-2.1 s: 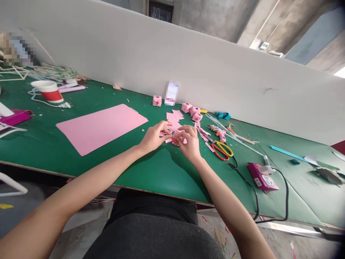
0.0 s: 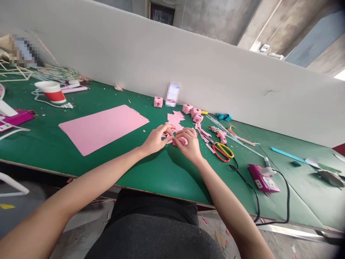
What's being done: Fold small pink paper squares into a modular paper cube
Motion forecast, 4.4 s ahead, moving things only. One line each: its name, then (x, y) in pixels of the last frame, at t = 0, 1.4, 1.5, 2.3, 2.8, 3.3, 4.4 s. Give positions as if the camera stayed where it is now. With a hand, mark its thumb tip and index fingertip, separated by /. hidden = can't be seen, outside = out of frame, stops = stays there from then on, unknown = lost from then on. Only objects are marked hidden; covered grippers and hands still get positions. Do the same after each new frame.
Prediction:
left hand: (174, 137)/(174, 130) (175, 132)/(171, 132) (175, 132)/(171, 132) (171, 131)/(168, 126) (171, 133)/(169, 124) (172, 134)/(172, 126) (172, 137)/(172, 126)
right hand: (173, 138)/(174, 140) (175, 137)/(172, 136) (176, 137)/(173, 136) (179, 137)/(177, 131) (180, 136)/(182, 126) (176, 135)/(173, 135) (178, 135)/(180, 130)

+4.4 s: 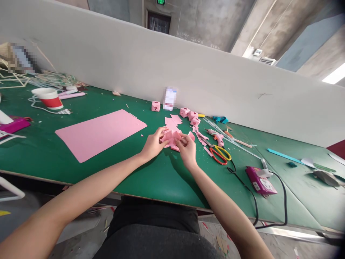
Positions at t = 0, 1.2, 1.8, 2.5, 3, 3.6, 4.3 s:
right hand: (175, 139)/(177, 135) (171, 139)/(169, 139) (177, 136)/(174, 140) (169, 141)/(170, 142) (171, 140)/(173, 142) (169, 143)/(170, 146) (168, 146)/(169, 149)

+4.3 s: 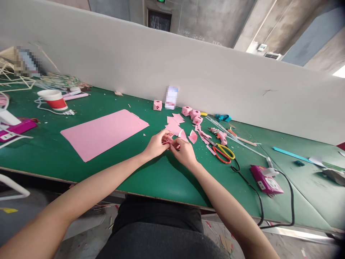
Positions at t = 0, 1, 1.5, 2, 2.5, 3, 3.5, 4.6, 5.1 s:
small folded pink paper square: (170, 142) (169, 141) (171, 142) (171, 143) (170, 143) (172, 141) (174, 139) (167, 135) (173, 140)
left hand: (169, 145)/(172, 135) (169, 143)/(170, 134) (172, 139)/(170, 133) (174, 142)/(174, 137) (171, 143)/(173, 138) (173, 139)/(171, 133) (171, 137)/(168, 131) (166, 133)/(166, 128) (172, 140)/(173, 133)
right hand: (171, 145)/(172, 148) (170, 140)/(170, 142) (175, 141)/(174, 142) (173, 142)/(174, 144) (172, 143)/(172, 144) (174, 141)/(174, 141) (177, 138)/(179, 137) (186, 138)/(186, 139) (176, 140)/(175, 142)

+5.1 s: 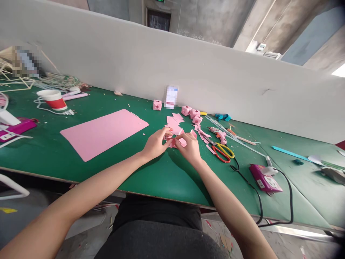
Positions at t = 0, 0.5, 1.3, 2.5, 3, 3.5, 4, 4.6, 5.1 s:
small folded pink paper square: (172, 140) (163, 135) (171, 138) (173, 139) stops
left hand: (171, 139)/(172, 132) (161, 131)/(161, 124) (169, 136)/(169, 128) (172, 140)/(173, 135) (172, 140)/(174, 133) (172, 140)/(173, 133) (171, 138)/(171, 131) (166, 136)/(167, 128) (173, 140)/(173, 132)
right hand: (176, 140)/(175, 142) (182, 137)/(182, 140) (171, 142)/(172, 136) (174, 141)/(175, 138) (175, 141)/(176, 141) (176, 140)/(177, 142) (177, 139)/(176, 137) (175, 138)/(177, 142) (174, 139)/(173, 137)

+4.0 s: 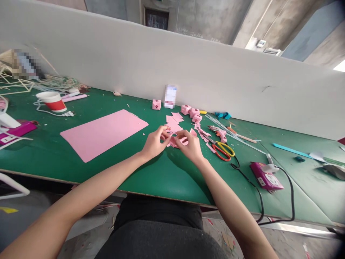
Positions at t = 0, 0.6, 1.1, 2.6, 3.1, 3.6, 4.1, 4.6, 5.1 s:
small folded pink paper square: (172, 139) (170, 139) (172, 140) (172, 141) (160, 133) (162, 135) (171, 134) stops
left hand: (171, 137)/(170, 130) (165, 136)/(166, 128) (173, 139)/(173, 131) (174, 143)/(174, 135) (156, 129)/(156, 119) (158, 132)/(160, 123) (169, 133)/(168, 126) (172, 134)/(170, 126) (170, 133)/(168, 129)
right hand: (176, 138)/(176, 137) (175, 138)/(177, 141) (174, 138)/(173, 136) (174, 140)/(175, 144) (187, 136)/(187, 136) (182, 142)/(184, 135) (176, 139)/(178, 128) (173, 141)/(172, 131) (176, 141)/(174, 130)

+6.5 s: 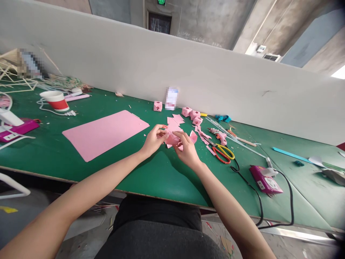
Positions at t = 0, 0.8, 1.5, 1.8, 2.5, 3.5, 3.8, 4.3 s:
left hand: (171, 133)/(167, 129) (173, 136)/(170, 131) (173, 139)/(172, 134) (172, 137)/(171, 134) (168, 131)/(165, 127) stops
right hand: (175, 144)/(171, 133) (174, 143)/(171, 136) (173, 139)/(176, 142) (174, 141)/(176, 141) (175, 139)/(176, 138) (174, 140)/(173, 135) (174, 139)/(174, 132) (174, 139)/(174, 135)

